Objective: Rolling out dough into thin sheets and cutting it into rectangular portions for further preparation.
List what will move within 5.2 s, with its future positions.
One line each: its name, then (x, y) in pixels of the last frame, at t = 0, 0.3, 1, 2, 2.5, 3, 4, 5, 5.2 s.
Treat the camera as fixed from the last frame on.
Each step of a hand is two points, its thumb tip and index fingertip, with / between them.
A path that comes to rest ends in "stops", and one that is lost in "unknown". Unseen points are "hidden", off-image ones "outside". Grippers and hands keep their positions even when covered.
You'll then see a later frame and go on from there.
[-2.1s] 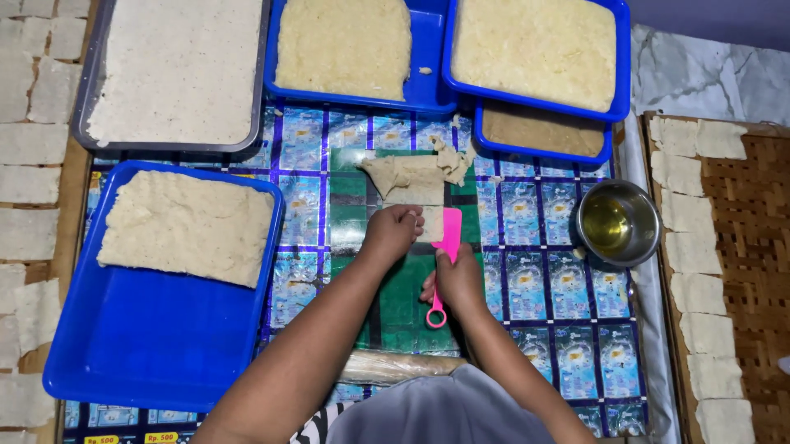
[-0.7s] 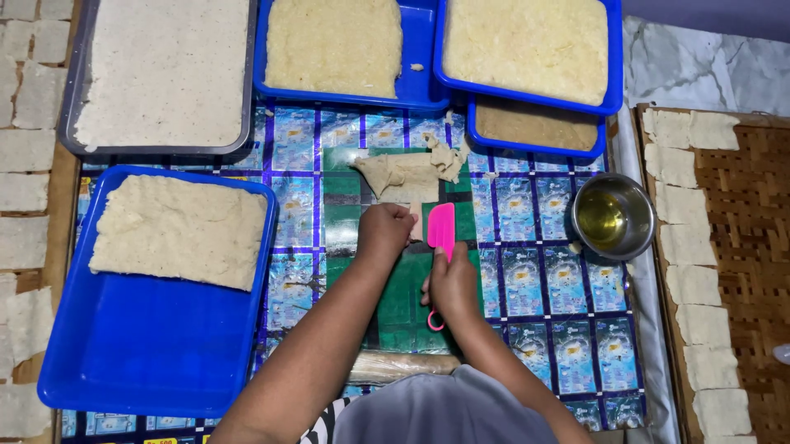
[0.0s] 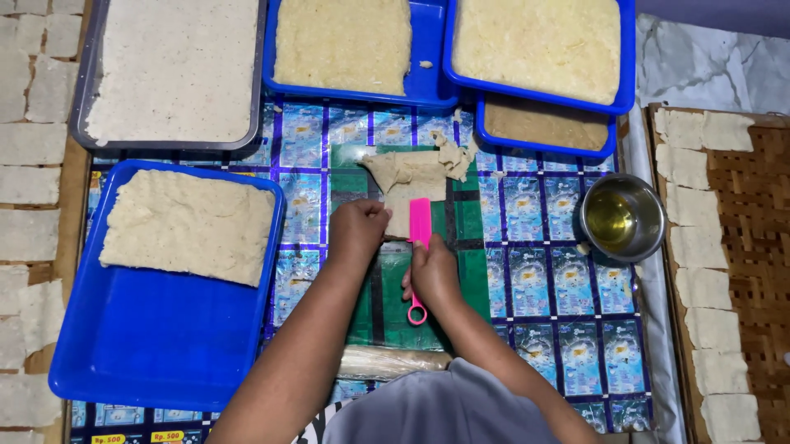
pink plastic spatula: (420, 253) (408, 254) (434, 258) (473, 251) (473, 251) (473, 251) (473, 251) (451, 241) (515, 252)
plastic-wrapped rolling pin: (374, 363) (374, 363) (374, 363) (374, 363) hidden hidden hidden (356, 332) (362, 332)
small rectangular dough piece: (396, 218) (381, 218) (347, 206) (629, 233) (732, 182) (730, 169) (724, 175) (745, 164) (745, 164)
left hand: (384, 215)/(384, 212) (364, 219)/(362, 214) (343, 212)/(343, 206) (610, 227)/(609, 219) (700, 183)/(701, 175) (707, 171)/(704, 172) (709, 185)/(717, 166) (372, 362)/(382, 326) (365, 368)/(373, 328)
right hand: (419, 245)/(415, 252) (406, 248)/(404, 252) (424, 260)/(442, 272) (691, 232)/(660, 232) outside/(769, 181) (786, 148)/(749, 163) (786, 150)/(752, 167) (464, 263)/(465, 243) (522, 276)/(522, 259)

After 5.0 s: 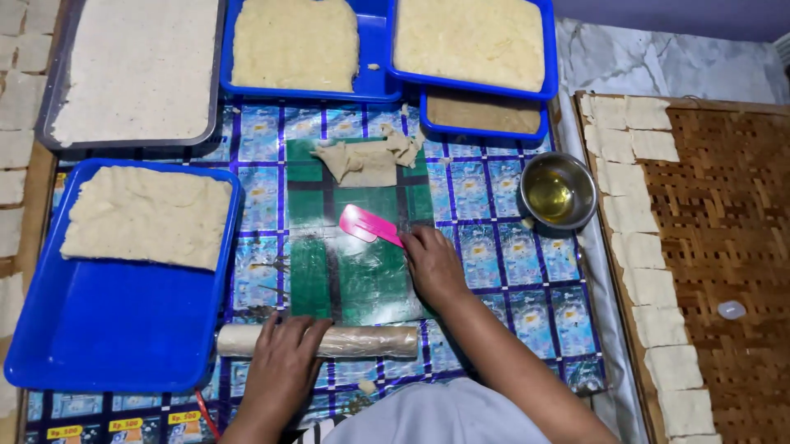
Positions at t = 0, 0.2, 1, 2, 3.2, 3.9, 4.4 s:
pink plastic spatula: (393, 236) (455, 243) (307, 196) (445, 193) (419, 140) stops
plastic-wrapped rolling pin: (318, 340) (330, 339) (305, 305) (348, 240) (372, 198) (378, 193) (386, 235)
left hand: (317, 357)/(324, 320) (310, 363)/(313, 321) (279, 294)/(272, 283) (319, 241)/(323, 199) (319, 114)/(298, 83) (321, 137)/(307, 104) (339, 223)/(328, 190)
right hand: (404, 254)/(403, 235) (464, 264)/(462, 248) (325, 218)/(330, 210) (445, 187)/(447, 175) (396, 137)/(400, 103) (389, 144)/(407, 109) (403, 164)/(373, 121)

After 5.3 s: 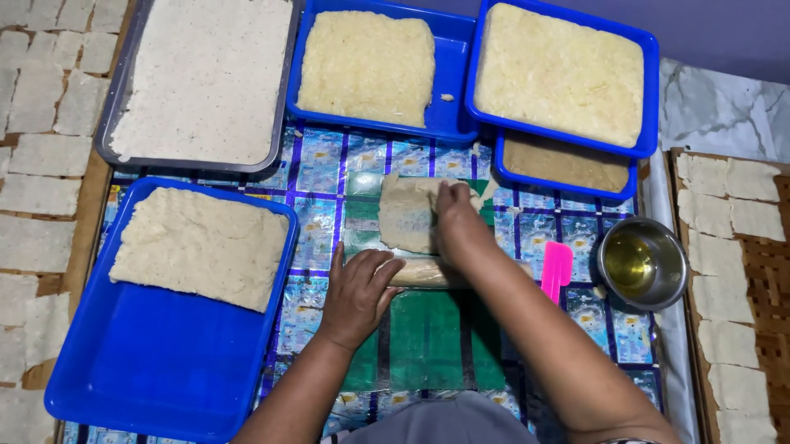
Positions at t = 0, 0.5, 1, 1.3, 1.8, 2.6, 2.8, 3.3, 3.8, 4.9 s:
plastic-wrapped rolling pin: (426, 273) (428, 273) (433, 273) (431, 233) (433, 207) (428, 238) (428, 241) (429, 251) (430, 240) (424, 256)
ragged dough sheet: (420, 213) (420, 213) (420, 213) (420, 213) (431, 215) (426, 213) (429, 214) (430, 224) (430, 224) (427, 244)
left hand: (402, 287)/(402, 261) (403, 286)/(403, 260) (404, 287)/(397, 251) (404, 250)/(392, 214) (402, 166)/(390, 142) (384, 212)/(377, 171) (386, 217)/(376, 182) (383, 230)/(371, 199) (377, 210)/(370, 168) (380, 232)/(364, 202)
right hand: (442, 226)/(444, 182) (469, 213)/(479, 202) (441, 211)/(447, 207) (466, 203)/(478, 215) (475, 185)/(483, 150) (463, 212)/(477, 183) (463, 222)/(480, 186) (463, 234)/(487, 196) (478, 201)/(494, 177) (460, 237)/(483, 200)

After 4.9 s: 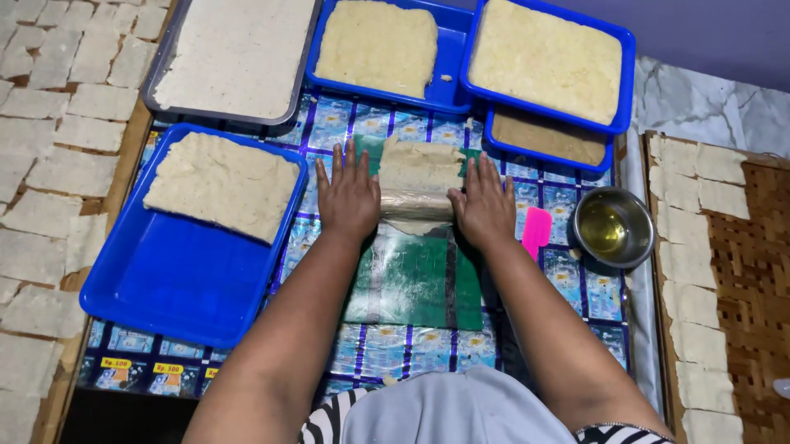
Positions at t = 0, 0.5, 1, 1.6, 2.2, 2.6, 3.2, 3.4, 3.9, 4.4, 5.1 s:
plastic-wrapped rolling pin: (416, 206) (415, 230) (428, 168) (420, 175) (422, 196) (424, 212) (424, 178) (420, 196) (418, 203) (419, 185) (417, 192)
left hand: (377, 178)/(365, 153) (378, 240)/(370, 205) (391, 178)/(401, 144) (387, 136)/(382, 106) (388, 156)/(380, 124) (392, 199)/(386, 169) (390, 123)/(380, 91) (386, 165)/(382, 136) (385, 181)/(376, 152) (384, 144)/(374, 113) (391, 171)/(378, 143)
right hand: (449, 190)/(472, 159) (456, 250)/(458, 210) (461, 186)/(464, 151) (457, 156)/(458, 132) (460, 171)/(463, 150) (453, 216)/(468, 179) (460, 135)/(476, 99) (451, 181)/(454, 158) (447, 196)/(462, 164) (448, 159)/(462, 126) (446, 180)/(463, 146)

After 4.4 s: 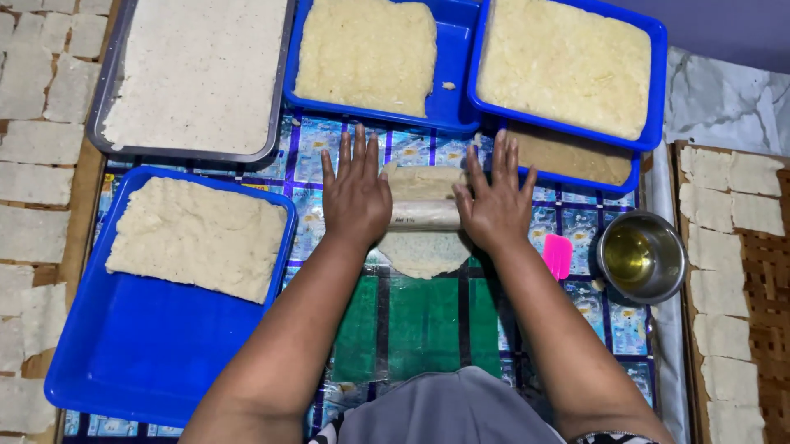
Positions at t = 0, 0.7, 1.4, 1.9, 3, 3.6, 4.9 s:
pink plastic spatula: (557, 268) (557, 268) (557, 268) (557, 268) (556, 263) (519, 225) (476, 228)
plastic-wrapped rolling pin: (423, 216) (422, 223) (422, 237) (423, 285) (401, 346) (404, 345) (412, 349)
left hand: (384, 173)/(372, 137) (392, 203)/(376, 169) (383, 190)/(370, 155) (382, 288)/(392, 264) (354, 354)/(367, 321) stops
right hand: (455, 185)/(470, 147) (453, 208)/(471, 169) (464, 197)/(475, 159) (491, 301)/(495, 265) (547, 241)/(549, 227) (514, 218)/(507, 216) (473, 221)/(468, 219)

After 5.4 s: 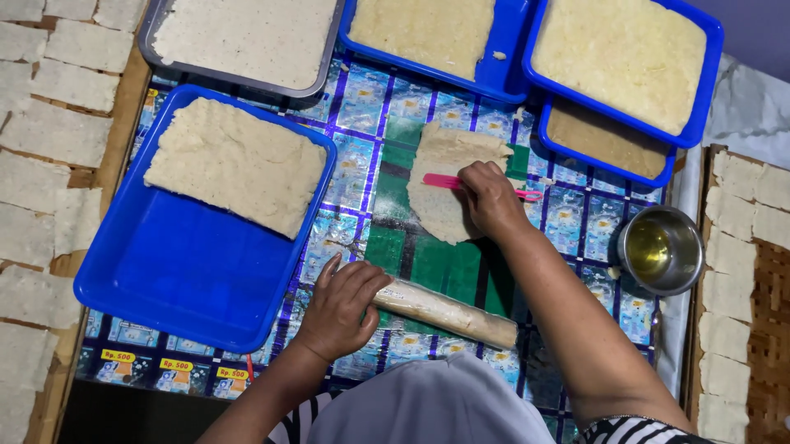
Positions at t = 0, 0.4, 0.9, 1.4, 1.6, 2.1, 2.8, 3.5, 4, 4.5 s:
pink plastic spatula: (475, 186) (458, 181) (504, 283) (494, 282) (495, 268) (502, 204) (436, 264) (435, 238) (442, 193) (554, 231)
plastic-wrapped rolling pin: (426, 307) (425, 307) (409, 338) (407, 338) (405, 336) (399, 334) (392, 347) (386, 342) (380, 338) (394, 346)
left hand: (368, 303)/(391, 277) (371, 306)/(390, 278) (369, 336)/(381, 305) (377, 340)/(383, 307) (378, 339)/(383, 307) (381, 344)/(382, 308) (370, 354)/(371, 320) (369, 353)/(373, 318) (375, 353)/(374, 322) (368, 354)/(373, 318)
right hand: (457, 188)/(459, 185) (445, 187)/(444, 176) (505, 271)/(519, 273) (493, 269)/(505, 271) (495, 254)/(509, 254) (503, 188)/(518, 190) (438, 251)/(452, 249) (441, 223)/(454, 225) (446, 180)/(459, 181) (551, 239)/(541, 226)

